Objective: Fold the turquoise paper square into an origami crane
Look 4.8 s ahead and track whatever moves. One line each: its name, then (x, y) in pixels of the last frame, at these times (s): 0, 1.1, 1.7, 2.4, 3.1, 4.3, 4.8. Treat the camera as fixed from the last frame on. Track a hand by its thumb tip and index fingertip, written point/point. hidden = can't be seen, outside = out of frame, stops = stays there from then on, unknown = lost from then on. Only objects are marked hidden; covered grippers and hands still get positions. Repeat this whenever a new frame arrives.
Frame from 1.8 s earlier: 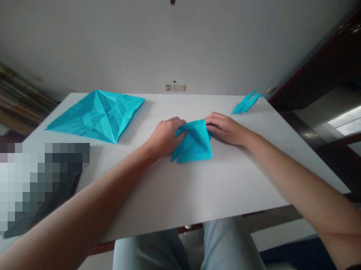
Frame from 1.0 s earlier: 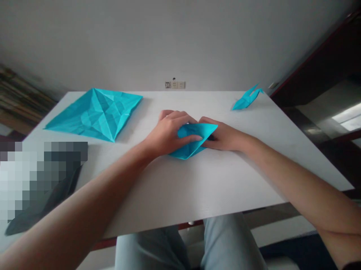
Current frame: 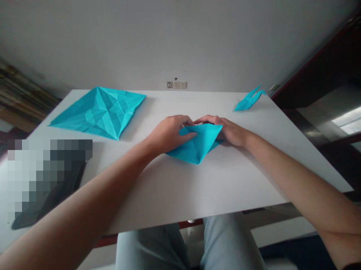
partly folded turquoise origami paper: (197, 142) (197, 141) (197, 147) (198, 131) (199, 130) (199, 128) (197, 133)
left hand: (193, 134)/(193, 129) (195, 130)/(187, 129) (191, 137)/(191, 134) (185, 121)/(183, 124) (179, 126)/(188, 121) (194, 129)/(186, 131) (186, 128)/(184, 131)
right hand: (208, 119)/(194, 129) (200, 142)/(192, 128) (201, 138)/(195, 134) (203, 139)/(204, 129) (204, 122)/(208, 127) (203, 135)/(201, 126) (204, 138)/(205, 133)

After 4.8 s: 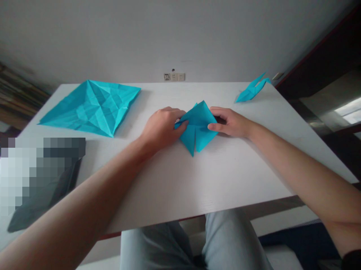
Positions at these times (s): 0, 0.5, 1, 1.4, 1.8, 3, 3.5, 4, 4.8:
left hand: (185, 122)/(184, 126) (187, 121)/(185, 123) (186, 122)/(182, 124) (186, 122)/(183, 125) (187, 122)/(184, 124) (186, 117)/(182, 123) (186, 117)/(183, 124) (193, 115)/(181, 127) (194, 117)/(183, 127)
right hand: (205, 132)/(206, 127) (203, 133)/(205, 127) (206, 136)/(205, 127) (206, 138)/(203, 128) (205, 133)/(202, 127) (213, 133)/(208, 122) (212, 137)/(207, 124) (208, 131)/(207, 125) (206, 128)/(204, 119)

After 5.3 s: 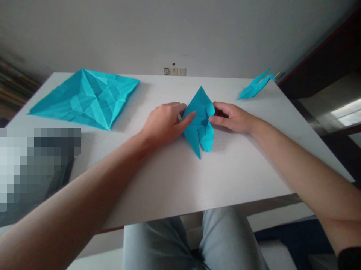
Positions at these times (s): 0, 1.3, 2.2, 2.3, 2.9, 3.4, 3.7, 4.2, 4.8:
left hand: (194, 114)/(183, 122) (192, 116)/(184, 122) (192, 118)/(183, 124) (192, 118)/(183, 124) (191, 118)/(184, 124) (191, 118)/(183, 125) (188, 119)/(184, 124) stops
right hand: (207, 126)/(206, 118) (203, 129)/(202, 121) (206, 133)/(206, 121) (206, 133)/(204, 121) (203, 131)/(207, 121) stops

